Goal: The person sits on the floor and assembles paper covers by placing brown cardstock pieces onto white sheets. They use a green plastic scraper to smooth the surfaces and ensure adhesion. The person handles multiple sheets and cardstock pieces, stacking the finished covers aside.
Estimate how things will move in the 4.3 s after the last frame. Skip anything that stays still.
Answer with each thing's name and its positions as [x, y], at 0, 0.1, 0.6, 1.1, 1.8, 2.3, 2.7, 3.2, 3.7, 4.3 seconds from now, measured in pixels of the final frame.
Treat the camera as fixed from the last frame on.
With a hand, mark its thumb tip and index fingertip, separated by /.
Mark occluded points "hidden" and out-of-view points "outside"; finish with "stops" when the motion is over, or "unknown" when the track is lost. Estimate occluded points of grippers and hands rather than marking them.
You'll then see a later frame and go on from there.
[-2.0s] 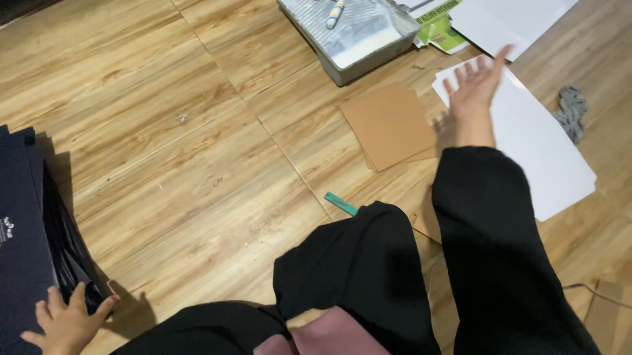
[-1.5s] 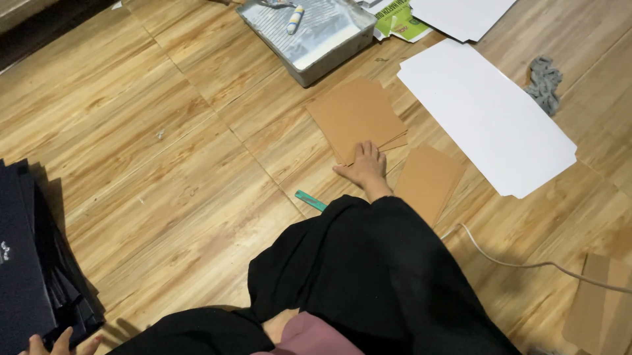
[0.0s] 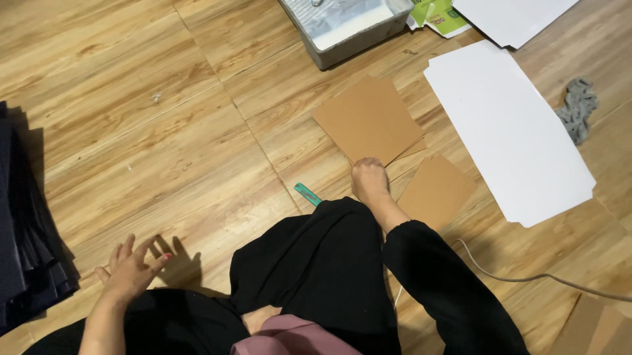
white cover sheet with navy reverse: hidden hidden hidden [235, 57] [181, 37] [76, 191] [76, 218] [189, 200] [182, 203] [187, 209]
large square brown cardstock: [368, 123] [368, 121] [373, 124] [386, 133] [377, 132] stops
left hand: [168, 255]/[157, 238] [175, 256]/[164, 240] [178, 258]/[166, 242] [233, 163]/[246, 164] [177, 86]/[160, 69] outside outside [92, 234]/[95, 234] [144, 244]/[154, 237] [129, 244]/[137, 237]
right hand: [365, 176]/[366, 175] [355, 175]/[367, 162] [391, 150]/[437, 115] [431, 147]/[442, 142] [352, 109]/[358, 95] [283, 173]/[270, 172] [275, 162]/[280, 158] [356, 118]/[362, 110] [141, 268]/[150, 231] [164, 282]/[160, 252]

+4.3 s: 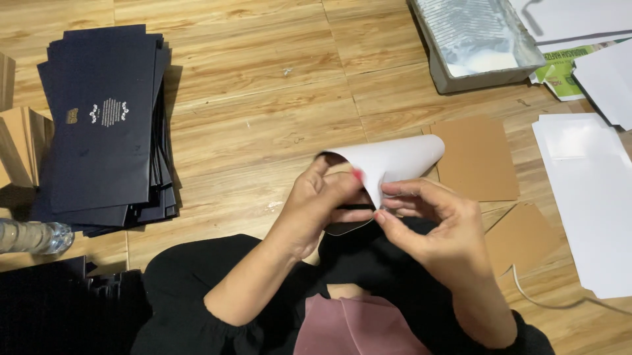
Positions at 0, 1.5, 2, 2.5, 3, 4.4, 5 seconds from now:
white cover sheet with navy reverse: [387, 166] [356, 173] [353, 179] [354, 176] [353, 179] [377, 186] [287, 148]
left hand: [358, 177]/[346, 175] [322, 202]/[325, 207] [290, 240]/[289, 179] [345, 157]/[342, 149] [327, 144]/[325, 147] [315, 137]/[321, 152] [194, 84]/[194, 74]
right hand: [379, 217]/[382, 192] [369, 196]/[376, 205] [382, 119]/[380, 125] [377, 135]/[372, 144] [352, 157]/[352, 159] [339, 163]/[341, 164] [455, 85]/[409, 145]

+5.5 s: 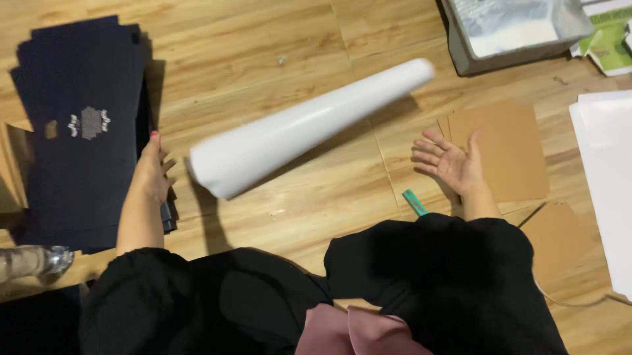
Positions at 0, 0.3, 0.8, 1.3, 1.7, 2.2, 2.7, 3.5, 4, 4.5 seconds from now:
white cover sheet with navy reverse: [308, 124] [303, 129] [302, 126] [308, 140] [301, 171] [300, 172] [214, 34] [308, 145] stops
left hand: [156, 129]/[157, 144] [230, 197]/[207, 187] [187, 175]/[189, 161] [156, 189]/[157, 173] [103, 223]/[133, 192] [164, 206]/[175, 202] [169, 31]/[157, 23] [241, 211]/[208, 203] [309, 212]/[313, 195] [313, 207]/[310, 195]
right hand: [482, 131]/[424, 134] [427, 105]/[436, 103] [417, 82]/[426, 80] [479, 118]/[485, 101] [504, 118]/[501, 107] [466, 127]/[470, 129] [411, 63]/[422, 61] [405, 167]/[411, 148] [411, 161]/[411, 150] [492, 172]/[550, 166]

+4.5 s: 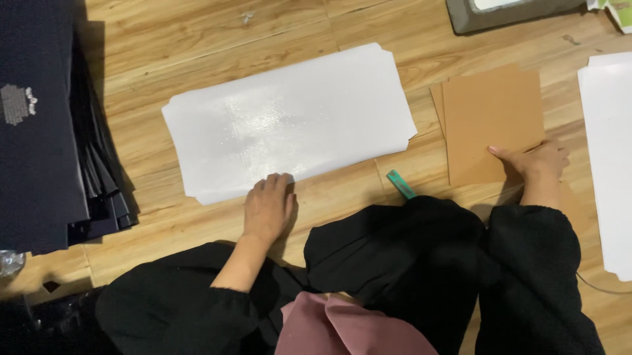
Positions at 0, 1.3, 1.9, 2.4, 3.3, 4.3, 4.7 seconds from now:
large square brown cardstock: [494, 125] [281, 118] [289, 123] [286, 123] [284, 119] [287, 123] [288, 122]
left hand: [291, 195]/[287, 182] [231, 155]/[229, 142] [248, 165]/[243, 153] [245, 165]/[240, 157] [243, 160]/[235, 156] [247, 166]/[241, 160] [247, 164]/[240, 159]
right hand: [489, 150]/[553, 142] [307, 188]/[308, 177] [346, 138]/[351, 132] [345, 139]/[348, 135] [345, 136]/[346, 132] [347, 141]/[351, 138] [347, 141]/[351, 138]

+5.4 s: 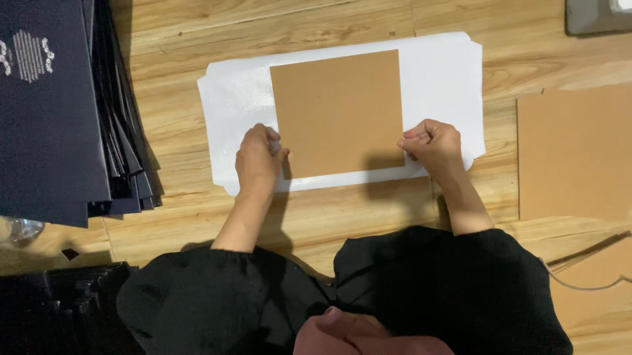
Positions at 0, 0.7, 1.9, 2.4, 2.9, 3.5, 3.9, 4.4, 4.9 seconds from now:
left hand: [283, 153]/[275, 142] [279, 164]/[273, 112] [285, 165]/[278, 114] [284, 164]/[278, 114] [281, 165]/[277, 113] [282, 164]/[276, 114] [281, 164]/[276, 112] [283, 164]/[278, 113] [269, 158]/[276, 118]
right hand: [400, 144]/[408, 139] [400, 144]/[410, 133] [398, 143]/[408, 128] [399, 142]/[407, 128] [397, 143]/[405, 129] [399, 145]/[404, 130] [398, 144]/[401, 129] [399, 143]/[401, 129] [404, 142]/[401, 134]

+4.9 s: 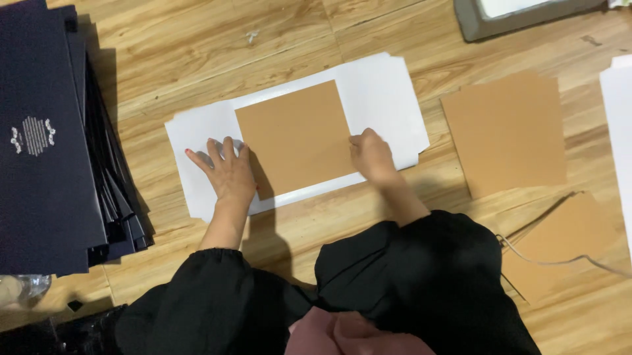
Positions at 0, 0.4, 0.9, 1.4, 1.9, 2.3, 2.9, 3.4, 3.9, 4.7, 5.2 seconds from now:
narrow brown cardstock: [553, 247] [553, 247] [559, 252] [590, 211] [366, 119] [371, 115] [368, 115] [368, 117] stops
left hand: [243, 183]/[244, 148] [249, 190]/[248, 160] [235, 222]/[216, 198] [274, 196]/[259, 172] [341, 143]/[338, 114] [359, 147]/[346, 107] stops
right hand: [356, 149]/[354, 143] [498, 122]/[546, 110] [518, 235]/[584, 241] [611, 207]/outside [398, 104]/[395, 94] [392, 104]/[397, 86] [391, 104]/[395, 90] [388, 114]/[393, 95] [388, 114]/[394, 96] [386, 115]/[393, 95] [395, 113]/[392, 98]

